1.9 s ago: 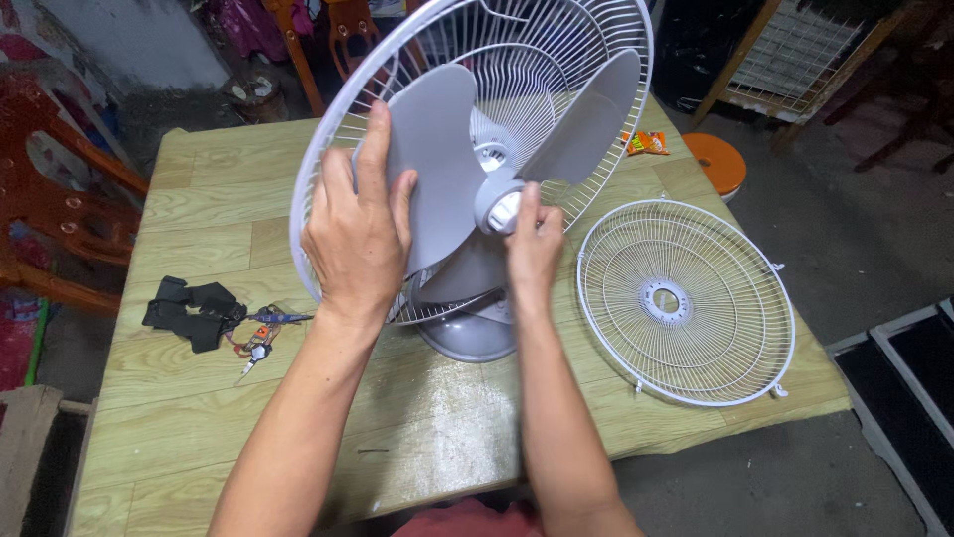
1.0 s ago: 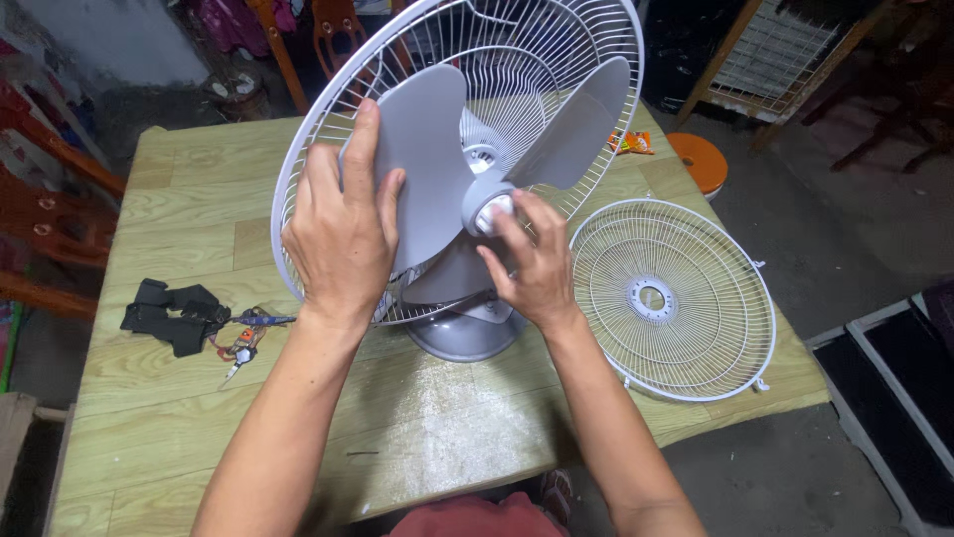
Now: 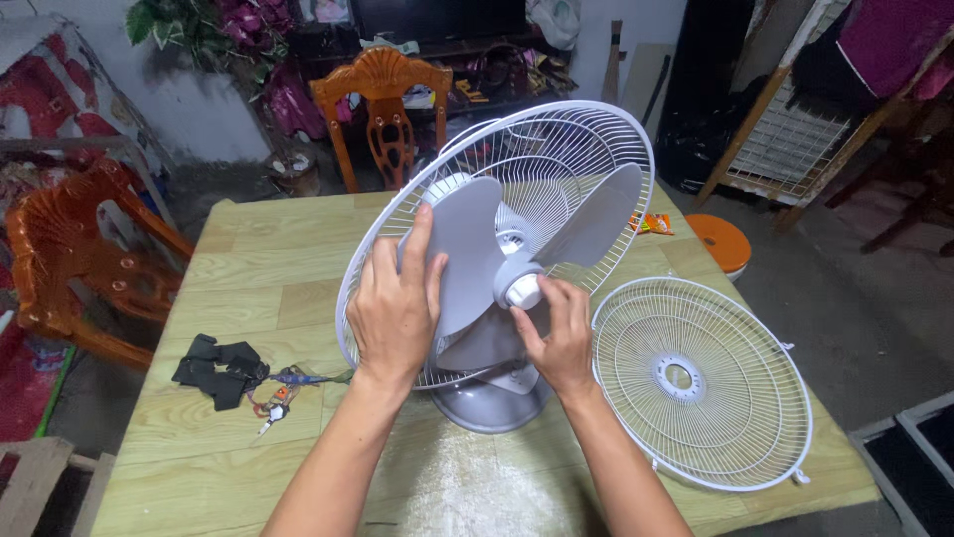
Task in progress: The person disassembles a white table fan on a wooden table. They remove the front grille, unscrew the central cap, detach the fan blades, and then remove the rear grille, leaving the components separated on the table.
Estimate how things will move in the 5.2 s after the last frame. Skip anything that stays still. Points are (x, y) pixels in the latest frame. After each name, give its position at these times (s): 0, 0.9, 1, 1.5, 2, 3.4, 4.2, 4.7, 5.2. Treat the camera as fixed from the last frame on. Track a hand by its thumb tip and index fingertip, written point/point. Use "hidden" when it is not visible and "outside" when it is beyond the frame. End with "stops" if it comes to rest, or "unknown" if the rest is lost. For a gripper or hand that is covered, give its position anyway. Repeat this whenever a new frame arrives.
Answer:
right hand: (514, 312)/(542, 275) (518, 319)/(558, 272) (522, 320)/(558, 282) (523, 323)/(528, 300) (532, 318)/(529, 295) (526, 314)/(510, 292) (513, 317)/(517, 283) (532, 319)/(505, 296) (518, 324)/(521, 285)

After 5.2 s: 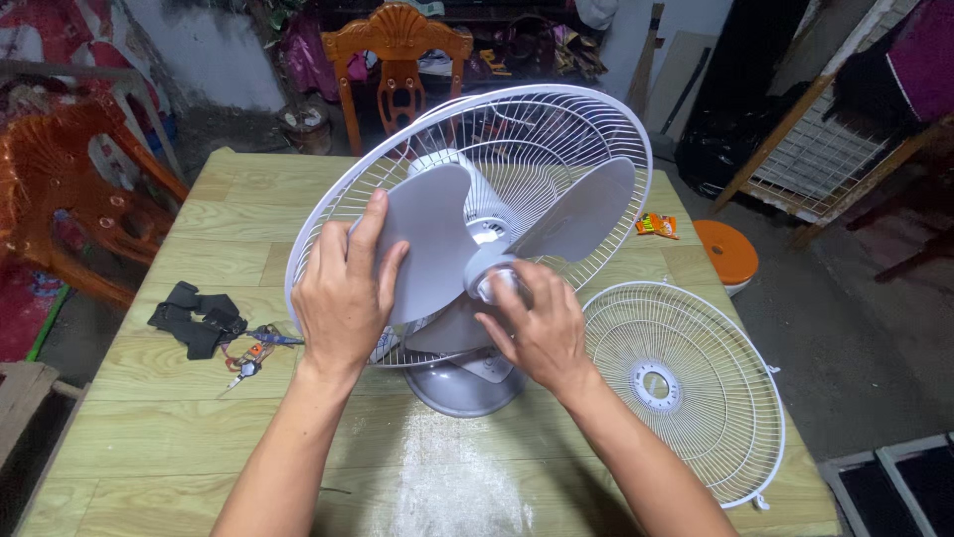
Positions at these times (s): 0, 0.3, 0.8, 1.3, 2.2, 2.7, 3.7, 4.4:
left hand: (404, 247)/(380, 190) (403, 247)/(380, 190) (398, 245)/(374, 188) (396, 245)/(369, 189) (396, 245)/(369, 189) (395, 245)/(368, 190) (399, 246)/(373, 192) (401, 261)/(395, 214)
right hand: (489, 314)/(494, 274) (499, 314)/(483, 280) (493, 311)/(472, 286) (471, 316)/(513, 270) (477, 307)/(518, 280) (481, 307)/(484, 268) (483, 302)/(497, 267) (493, 311)/(475, 279)

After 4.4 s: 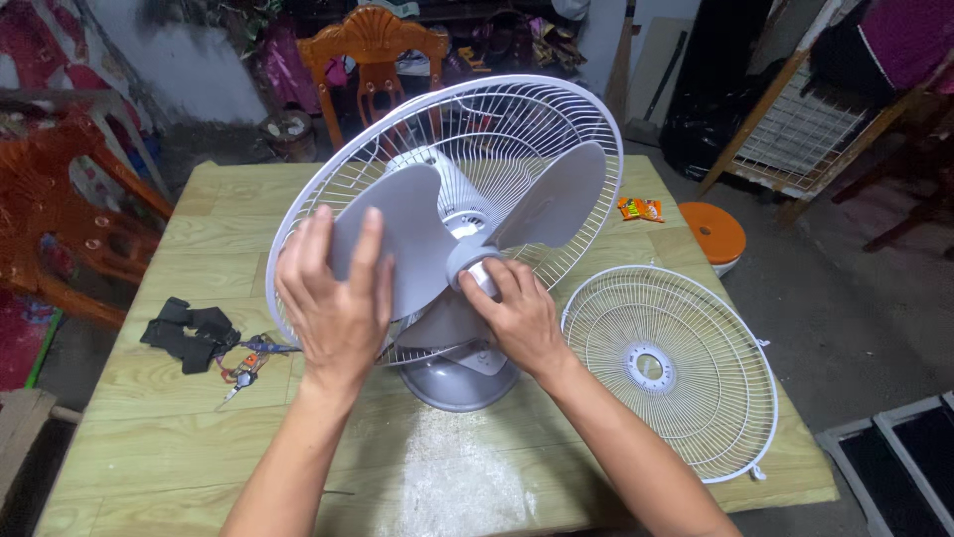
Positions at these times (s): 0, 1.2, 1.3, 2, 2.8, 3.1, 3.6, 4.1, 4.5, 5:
small white round blade cap: (479, 279) (476, 308) (476, 312) (519, 277) (515, 276) (515, 276) (516, 280) (582, 299) (614, 349) (611, 340)
left hand: (388, 258)/(378, 212) (460, 279)/(463, 232) (463, 286)/(464, 233) (472, 282)/(454, 231) (469, 281)/(452, 233) (468, 283)/(452, 235) (474, 283)/(450, 232) (536, 335)/(541, 312) (547, 376)/(546, 349) (532, 378)/(525, 359)
right hand: (485, 304)/(464, 273) (485, 285)/(488, 292) (482, 292)/(486, 292) (485, 277)/(493, 258) (484, 276)/(493, 264) (483, 277)/(494, 264) (493, 277)/(502, 261) (576, 299)/(587, 282) (617, 348)/(622, 340) (613, 338)/(615, 331)

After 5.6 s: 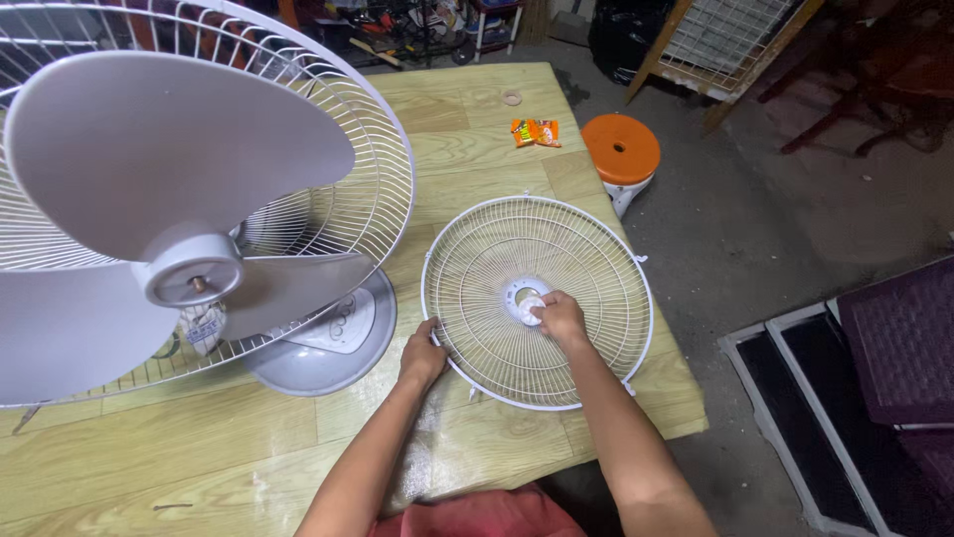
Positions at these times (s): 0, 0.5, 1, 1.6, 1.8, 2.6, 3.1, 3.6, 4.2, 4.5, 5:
white table fan body with rear grille: (271, 227) (271, 227) (257, 214) (154, 203) (43, 203) outside stops
gray three-blade fan propeller: (194, 273) (194, 273) (194, 273) (194, 273) (194, 273) (194, 273) (194, 273) (194, 273) (194, 273) (194, 273) outside
small white round blade cap: (532, 309) (459, 297) hidden hidden hidden (335, 279) (385, 267) (394, 275) stops
left hand: (444, 349)/(437, 320) (432, 336)/(416, 314) (281, 334)/(279, 327) (92, 340)/(94, 325) (25, 346)/(28, 331) (220, 330)/(236, 333) (378, 290)/(369, 267) (274, 309)/(267, 278) outside outside outside
right hand: (531, 310)/(538, 304) (464, 295)/(466, 286) (375, 298)/(371, 280) (200, 313)/(204, 305) (145, 322)/(150, 311) (332, 276)/(339, 270) (388, 262)/(393, 251) (403, 245)/(397, 240) (174, 259)/(180, 246) outside outside

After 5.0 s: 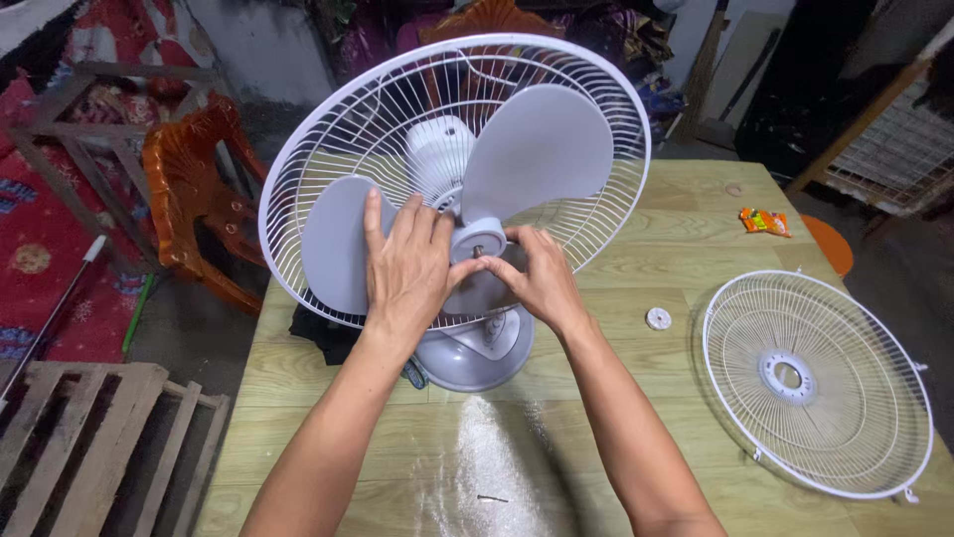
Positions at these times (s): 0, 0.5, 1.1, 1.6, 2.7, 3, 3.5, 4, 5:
white table fan body with rear grille: (447, 197) (447, 197) (447, 197) (447, 197) (447, 197) (447, 197) (447, 197) (435, 212) (458, 208)
gray three-blade fan propeller: (479, 243) (477, 245) (478, 250) (480, 251) (484, 252) (484, 251) (481, 247) (479, 257) (497, 277)
left hand: (482, 265)/(444, 213) (477, 266)/(451, 216) (484, 265)/(451, 226) (478, 259)/(456, 226) (487, 261)/(454, 230) (486, 259)/(453, 228) (427, 212)/(423, 182) (338, 157)/(355, 108) (318, 143)/(346, 109)
right hand: (484, 262)/(505, 237) (485, 264)/(505, 242) (482, 266)/(511, 252) (489, 266)/(512, 253) (488, 263)/(509, 236) (489, 263)/(508, 236) (464, 280)/(512, 227) (452, 275)/(485, 231) (472, 289)/(507, 251)

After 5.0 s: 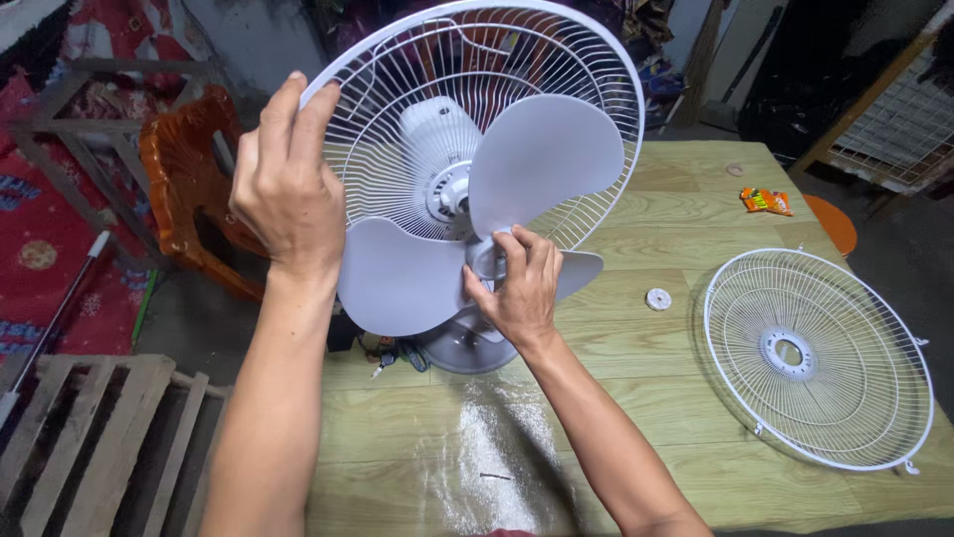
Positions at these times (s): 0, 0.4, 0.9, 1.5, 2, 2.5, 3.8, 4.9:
white table fan body with rear grille: (452, 189) (476, 190) stops
gray three-blade fan propeller: (492, 258) (503, 262) (595, 284) (667, 270) (651, 238) (611, 237) (624, 242) (624, 242)
left hand: (300, 122)/(326, 85) (380, 216)/(358, 172) (507, 301)/(503, 287) (652, 318)/(685, 302) (646, 281)/(678, 263) (597, 271)/(618, 249) (612, 286)/(632, 255) (348, 180)/(305, 145)
right hand: (466, 271)/(500, 231) (479, 280)/(516, 240) (583, 300)/(637, 271) (773, 274)/(750, 268) (754, 269)/(741, 258) (693, 255)/(688, 249) (671, 239)/(665, 233) (453, 192)/(500, 183)

